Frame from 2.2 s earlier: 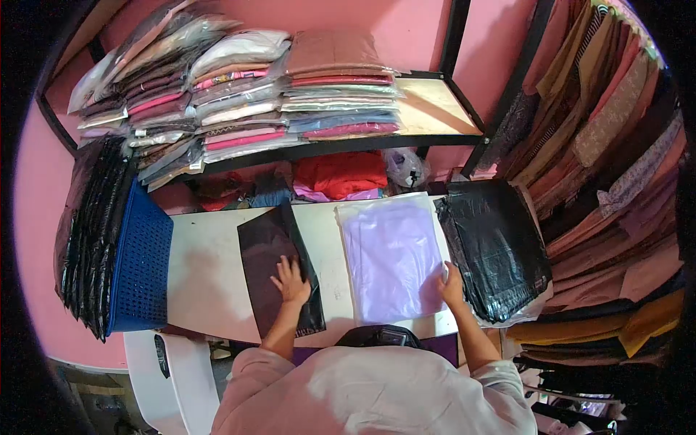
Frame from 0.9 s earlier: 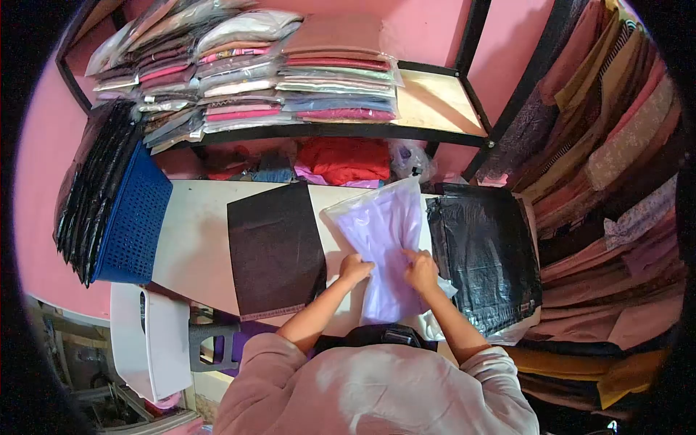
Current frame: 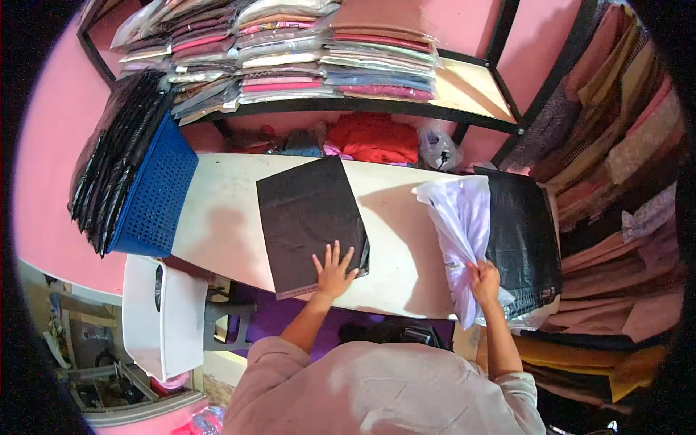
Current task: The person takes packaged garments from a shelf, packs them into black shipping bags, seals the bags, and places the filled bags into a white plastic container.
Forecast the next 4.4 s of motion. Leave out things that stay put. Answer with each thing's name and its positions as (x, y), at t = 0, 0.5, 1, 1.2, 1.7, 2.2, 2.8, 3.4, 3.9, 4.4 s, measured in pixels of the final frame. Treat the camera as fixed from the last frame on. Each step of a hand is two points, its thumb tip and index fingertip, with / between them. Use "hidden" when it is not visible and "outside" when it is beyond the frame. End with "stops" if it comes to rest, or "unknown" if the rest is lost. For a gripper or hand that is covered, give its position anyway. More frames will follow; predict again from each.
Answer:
black shipping bag: (312, 224) (333, 224) (331, 227) (329, 224) (321, 222) (322, 221) (313, 223) (315, 225) (316, 216) (306, 209)
lavender garment in clear plastic: (462, 241) (458, 294) (418, 322) (368, 330) (366, 309) (372, 297) (362, 302) (359, 302) (351, 292) (344, 282)
left hand: (355, 272)/(350, 248) (318, 279)/(322, 254) (316, 265)/(319, 259) (317, 254)/(317, 249) (306, 263)/(311, 257) (302, 274)/(305, 265) (306, 276)/(307, 268) (318, 283)/(315, 272) (306, 266)/(288, 251) (317, 264)/(290, 248)
right hand: (470, 265)/(475, 269) (468, 328)/(474, 332) (444, 359)/(442, 351) (410, 360)/(407, 352) (384, 332)/(388, 328) (384, 322)/(390, 321) (370, 323)/(374, 322) (362, 317)/(367, 317) (357, 311)/(361, 312) (345, 292)/(350, 291)

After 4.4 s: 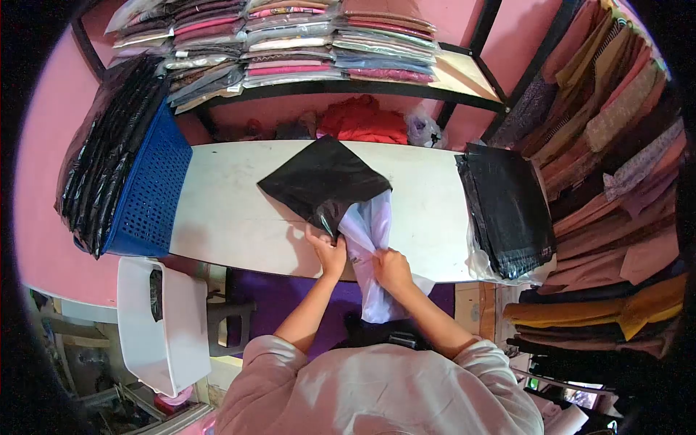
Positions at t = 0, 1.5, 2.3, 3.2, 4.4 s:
black shipping bag: (324, 184) (369, 199) (398, 188) (403, 206) (404, 206)
lavender garment in clear plastic: (372, 250) (376, 267) (399, 237) (402, 260) (426, 256)
left hand: (339, 238)/(310, 225) (335, 256)/(336, 257) (342, 217)/(337, 227) (355, 255)/(349, 255) (361, 262)/(357, 263)
right hand: (375, 260)/(379, 259) (417, 252)/(414, 246) (454, 219)/(446, 221) (452, 256)/(452, 253) (379, 252)/(377, 242)

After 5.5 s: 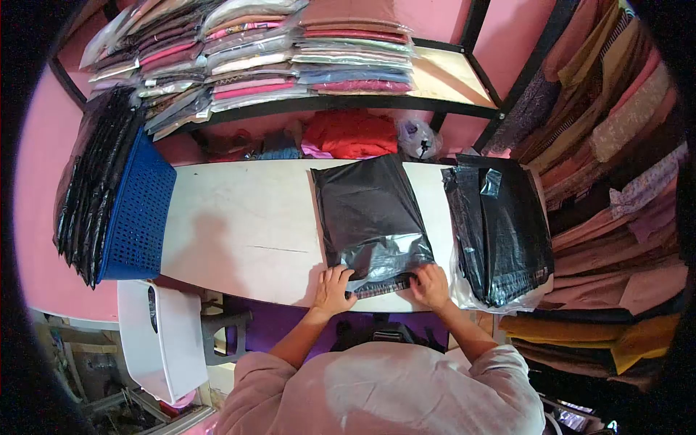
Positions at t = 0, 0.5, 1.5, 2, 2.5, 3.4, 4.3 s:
black shipping bag: (371, 222) (370, 218) (373, 209) (384, 234) (383, 237) (366, 261) (322, 333)
left hand: (353, 289)/(352, 269) (372, 261)/(359, 235) (338, 206)/(331, 197) (335, 261)/(338, 256) (356, 268)/(345, 246) (335, 263)/(331, 253) (287, 311)/(295, 304)
right hand: (413, 279)/(414, 268) (387, 242)/(402, 219) (406, 196)/(406, 188) (437, 258)/(426, 255) (410, 258)/(425, 236) (409, 303)/(426, 299) (362, 366)/(375, 349)

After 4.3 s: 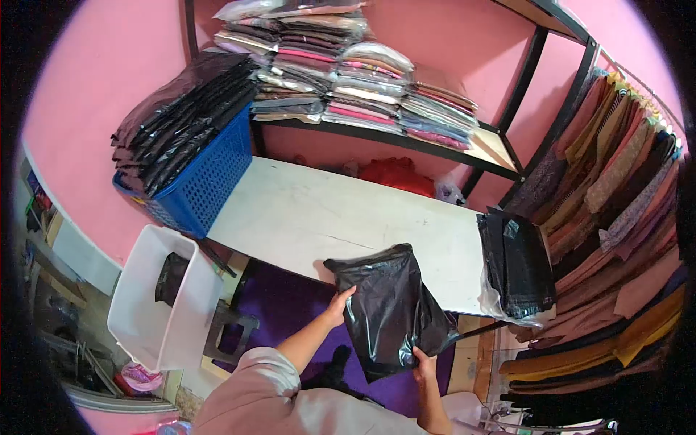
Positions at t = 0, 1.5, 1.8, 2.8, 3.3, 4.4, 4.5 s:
black shipping bag: (386, 310) (150, 323) (151, 321) (155, 308) stops
left hand: (355, 289)/(358, 288) (135, 317)/(134, 314) (137, 324)/(138, 326) (164, 279)/(165, 279) (311, 308)/(311, 305) (373, 260)/(382, 243) (372, 262)/(381, 245)
right hand: (412, 350)/(422, 337) (163, 318)/(173, 308) (168, 322)/(187, 311) (303, 371)/(302, 366) (383, 353)/(383, 348) (449, 173)/(447, 169) (453, 131)/(451, 125)

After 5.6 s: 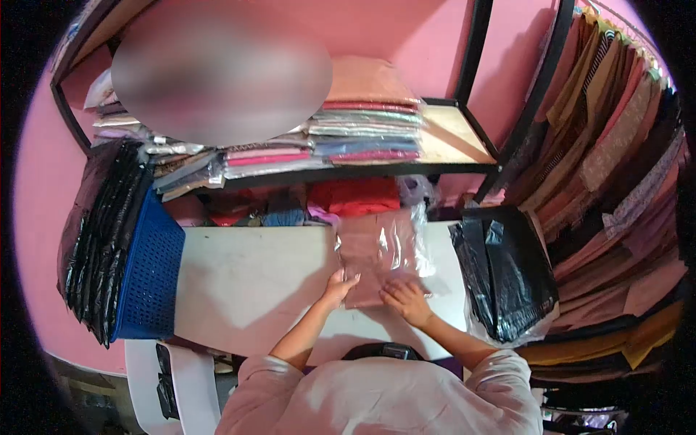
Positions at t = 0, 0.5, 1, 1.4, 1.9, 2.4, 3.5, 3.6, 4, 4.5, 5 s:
dusty pink garment in clear plastic: (381, 257) (380, 274) (385, 276) (371, 280) (332, 291) (320, 293) (312, 284) (310, 282) (375, 286) (499, 308) (493, 314)
black shipping bag: (506, 271) (506, 271) (515, 267) (509, 273) (434, 276) (424, 275) (430, 274) (430, 274) (430, 274) (412, 277) (409, 278)
left hand: (357, 277)/(356, 270) (352, 302)/(345, 295) (350, 301)/(345, 293) (335, 301)/(330, 294) (293, 312)/(289, 306) (283, 309)/(277, 306) (311, 321)/(325, 318) (303, 321)/(316, 321) (318, 324)/(323, 321) (406, 333)/(415, 312) (409, 328)/(416, 311)
right hand: (394, 302)/(384, 290) (446, 297)/(449, 286) (490, 278)/(495, 266) (469, 277)/(470, 261) (379, 297)/(384, 277) (389, 298)/(391, 284) (315, 301)/(336, 286) (326, 298)/(332, 294) (390, 300)/(385, 292) (514, 322)/(507, 311) (513, 326)/(512, 324)

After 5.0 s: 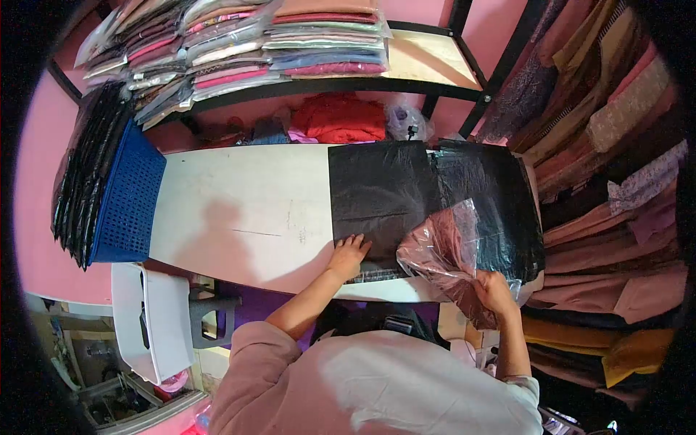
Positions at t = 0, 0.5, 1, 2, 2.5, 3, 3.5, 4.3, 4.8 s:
dusty pink garment in clear plastic: (451, 261) (416, 271) (416, 270) (423, 273) (422, 267) (410, 278) (373, 269) (379, 274) (382, 279)
black shipping bag: (381, 210) (382, 194) (382, 191) (383, 195) (383, 191) (375, 192) (362, 189) (370, 194) (373, 198)
left hand: (358, 259)/(369, 242) (370, 221)/(370, 216) (360, 236)/(368, 227) (361, 249)/(366, 235) (369, 248)/(375, 229) (375, 250)/(384, 239) (343, 250)/(343, 235) (362, 252)/(371, 240) (328, 260)/(324, 244)
right hand: (475, 283)/(475, 280) (449, 285)/(437, 278) (433, 275)/(427, 270) (439, 280)/(436, 274) (425, 266)/(428, 263) (406, 253)/(410, 251) (389, 244)/(412, 216) (413, 252)/(416, 245) (435, 246)/(435, 243)

